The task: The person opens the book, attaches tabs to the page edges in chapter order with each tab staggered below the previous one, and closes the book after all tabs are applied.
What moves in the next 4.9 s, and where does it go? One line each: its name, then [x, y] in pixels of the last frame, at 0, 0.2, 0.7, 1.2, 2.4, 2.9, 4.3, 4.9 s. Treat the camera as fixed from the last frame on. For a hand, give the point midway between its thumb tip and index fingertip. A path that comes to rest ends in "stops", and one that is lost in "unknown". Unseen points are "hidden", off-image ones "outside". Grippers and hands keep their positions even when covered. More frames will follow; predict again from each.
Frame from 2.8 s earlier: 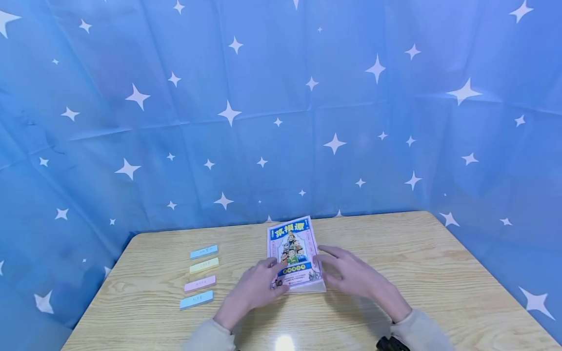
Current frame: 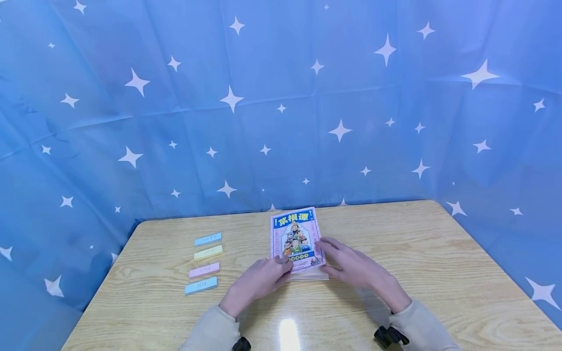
left hand: [299, 274] [299, 267] [301, 263] [299, 264] [293, 259] [299, 262] [297, 235] [275, 245]
right hand: [325, 255] [328, 248] [324, 248] [325, 248] [327, 242] [321, 238] [297, 248] [289, 264]

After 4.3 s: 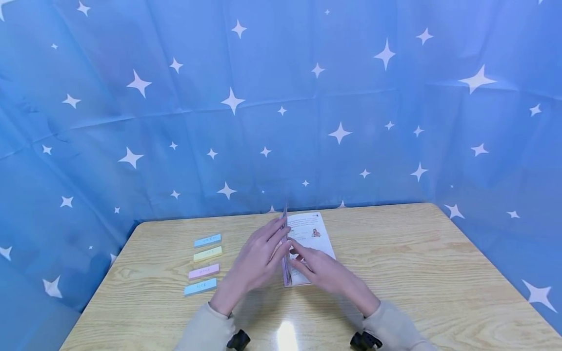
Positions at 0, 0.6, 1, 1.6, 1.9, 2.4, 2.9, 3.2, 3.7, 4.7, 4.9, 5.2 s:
book with pink illustrated cover: [299, 249] [293, 246] [287, 247] [285, 253] [290, 250] [299, 250] stops
left hand: [297, 237] [275, 246] [269, 253] [279, 265] [284, 266] [294, 264] unknown
right hand: [296, 249] [289, 266] [288, 270] [288, 273] [292, 271] [303, 267] [299, 244] [301, 230] [300, 226] [305, 247] [306, 255] [314, 279]

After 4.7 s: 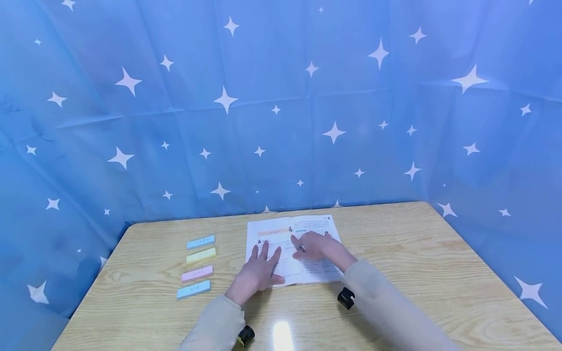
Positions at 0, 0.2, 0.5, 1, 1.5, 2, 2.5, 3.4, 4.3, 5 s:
blue sticky tab pad: [201, 242] [201, 242] [201, 242] [201, 242] [201, 242] [201, 242] [201, 242] [203, 242] [201, 240] [219, 228]
left hand: [289, 265] [289, 264] [290, 264] [289, 265] [288, 265] [280, 264] [258, 246] [209, 242] [200, 244] [219, 232]
right hand: [299, 247] [301, 256] [309, 280] [314, 290] [299, 265] [300, 264] [300, 264] [300, 265] [300, 264] [295, 252]

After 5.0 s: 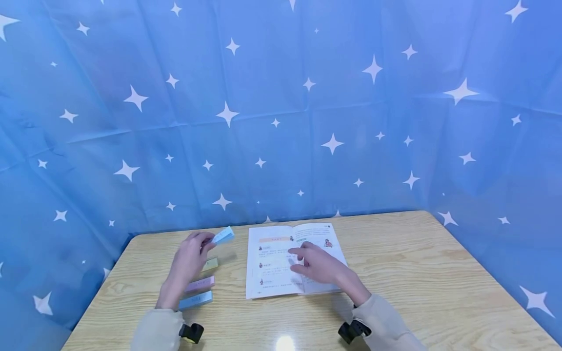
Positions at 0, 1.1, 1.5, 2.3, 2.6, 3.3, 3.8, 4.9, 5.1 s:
blue sticky tab pad: [220, 237] [275, 247] [275, 251] [285, 240] [297, 239] [327, 240] [344, 238] [374, 244] [374, 242]
single light blue sticky tab: hidden hidden [277, 249] [293, 224] [311, 214] [340, 208] [356, 204] [368, 203] [369, 202]
left hand: [221, 241] [274, 251] [275, 254] [285, 245] [298, 243] [326, 245] [344, 241] [373, 246] [372, 246]
right hand: [296, 261] [292, 243] [293, 246] [318, 226] [334, 217] [363, 209] [380, 206] [391, 204] [392, 204]

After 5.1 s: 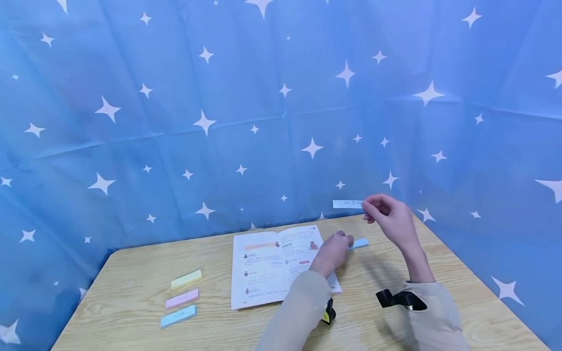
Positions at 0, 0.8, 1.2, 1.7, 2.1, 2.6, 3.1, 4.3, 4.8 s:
single light blue sticky tab: [349, 204] [347, 204] [341, 208] [333, 215] [330, 221] [327, 230] [328, 232] hidden hidden
left hand: [356, 247] [355, 252] [340, 247] [320, 242] [320, 248] [322, 245] [325, 243] [325, 243] [323, 248]
right hand: [370, 205] [367, 205] [360, 208] [351, 213] [348, 217] [343, 224] [342, 227] [324, 234] [322, 235]

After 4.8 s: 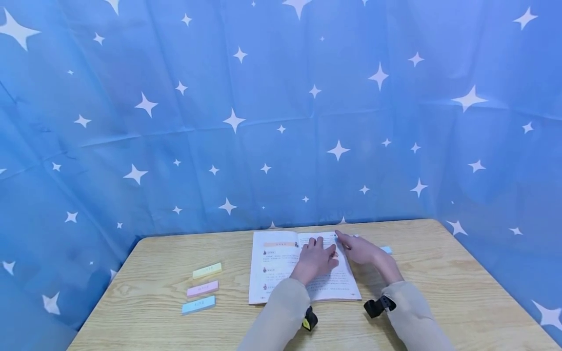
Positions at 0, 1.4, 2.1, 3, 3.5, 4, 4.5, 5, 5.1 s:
single light blue sticky tab: hidden [350, 240] [350, 240] [345, 243] [346, 222] [305, 210] [269, 212] [248, 244] [248, 244]
left hand: [344, 253] [298, 278] [287, 290] [287, 290] [286, 289] [288, 271] [289, 251] [291, 272] [290, 274]
right hand: [344, 239] [348, 283] [346, 286] [341, 274] [338, 263] [318, 267] [303, 276] [307, 295] [308, 296]

